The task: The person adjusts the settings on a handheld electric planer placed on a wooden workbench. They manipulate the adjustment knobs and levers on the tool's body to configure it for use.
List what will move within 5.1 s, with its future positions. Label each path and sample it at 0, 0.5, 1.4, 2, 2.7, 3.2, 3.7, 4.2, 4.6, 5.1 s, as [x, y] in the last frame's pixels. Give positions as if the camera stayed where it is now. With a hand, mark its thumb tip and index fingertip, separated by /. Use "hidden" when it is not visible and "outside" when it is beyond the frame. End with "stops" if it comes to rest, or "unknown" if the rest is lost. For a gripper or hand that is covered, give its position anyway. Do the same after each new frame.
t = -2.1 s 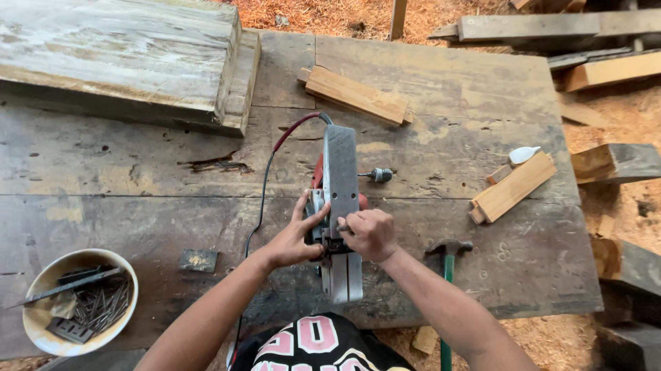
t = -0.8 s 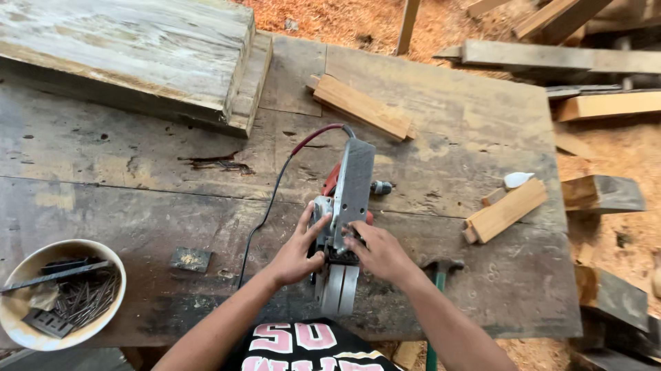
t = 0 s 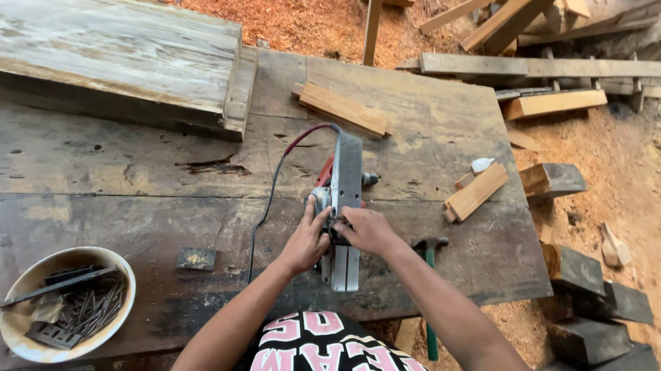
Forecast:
T-handle socket wrench: [340, 222] [345, 225] [344, 225] [352, 209] [348, 220] [356, 216] [371, 226] [363, 236] [360, 229] [353, 223]
right hand: [337, 229]/[347, 224] [333, 224]/[349, 227] [332, 220]/[349, 224] [338, 216]/[353, 220] [358, 235]/[357, 234] [368, 226]/[356, 219] [366, 228]/[370, 234] [365, 240]/[360, 235] [354, 229]/[355, 233] [350, 233]/[347, 230]

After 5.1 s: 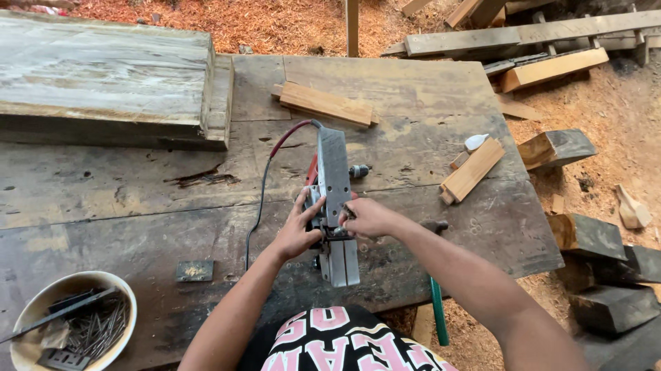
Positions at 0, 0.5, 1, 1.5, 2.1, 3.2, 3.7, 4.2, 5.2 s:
handheld electric planer: [334, 206] [333, 205] [332, 208] [337, 210] [338, 214] stops
T-handle socket wrench: [346, 214] [335, 217] [380, 236] hidden hidden [409, 260] stops
left hand: [318, 237]/[323, 198] [316, 236]/[322, 197] [315, 236]/[323, 197] [312, 238]/[317, 201] [314, 240]/[313, 207] [340, 241]/[333, 233] stops
right hand: [346, 225]/[343, 223] [340, 227]/[337, 226] [378, 246]/[377, 233] [355, 238]/[356, 233] [353, 242]/[355, 238] [348, 242]/[350, 237] [349, 243]/[351, 236] stops

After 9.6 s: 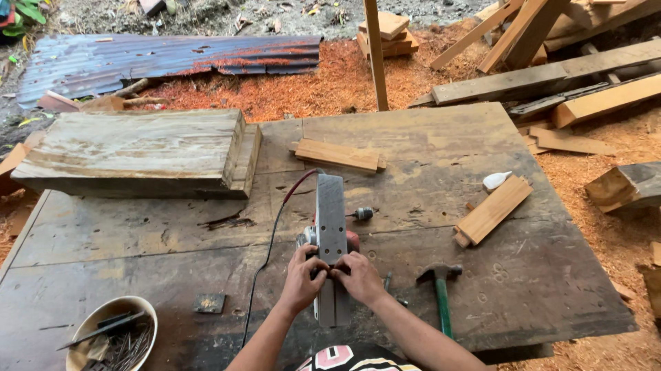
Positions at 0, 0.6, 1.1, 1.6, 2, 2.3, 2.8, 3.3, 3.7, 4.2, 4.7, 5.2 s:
right hand: [334, 272]/[336, 265] [334, 272]/[334, 264] [341, 271]/[341, 265] [343, 271]/[342, 264] [341, 270]/[345, 264] [342, 270]/[341, 264] [340, 270]/[340, 263] [347, 272]/[344, 265] [347, 266]/[347, 259] [344, 265]/[343, 259] [345, 268]/[345, 260] [345, 272]/[345, 263]

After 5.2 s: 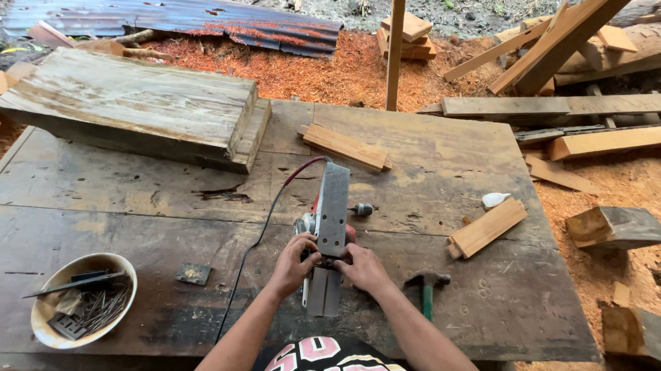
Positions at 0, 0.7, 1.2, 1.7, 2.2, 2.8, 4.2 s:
dark blade clamp plate: [327, 263] [326, 258] [327, 258] [327, 259] [326, 258] [326, 261] [265, 288]
left hand: [318, 253]/[313, 248] [317, 267]/[327, 278] [317, 274]/[316, 280] [321, 279]/[319, 283] [320, 280]/[319, 284] [316, 264]/[326, 272] [269, 301]/[249, 295]
right hand: [340, 264]/[341, 255] [331, 256]/[337, 253] [335, 260]/[336, 254] [337, 261]/[336, 254] [335, 262]/[335, 252] [346, 251]/[346, 244] [338, 294]/[334, 281]

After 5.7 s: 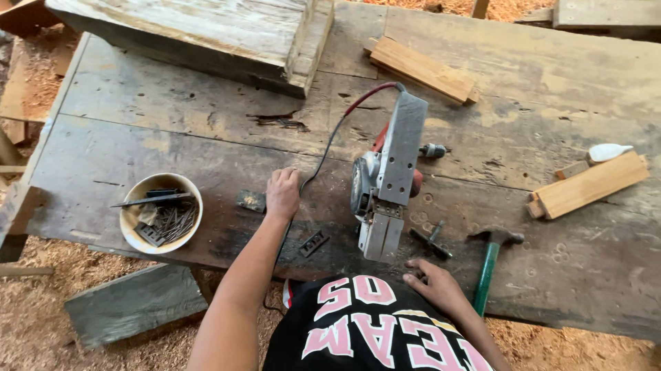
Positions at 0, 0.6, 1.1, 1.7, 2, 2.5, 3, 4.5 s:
left hand: [295, 183]/[299, 172] [365, 210]/[369, 184] [367, 205]/[368, 184] [367, 208]/[368, 186] [368, 212]/[369, 186] [383, 219]/[384, 214] [389, 218]/[385, 212] [389, 219]/[383, 211]
right hand: [406, 276]/[411, 263] [409, 228]/[418, 211] [410, 228]/[417, 212] [405, 222]/[410, 219] [403, 226]/[409, 223] [404, 224]/[406, 219] [401, 224]/[401, 218] [399, 220]/[399, 214]

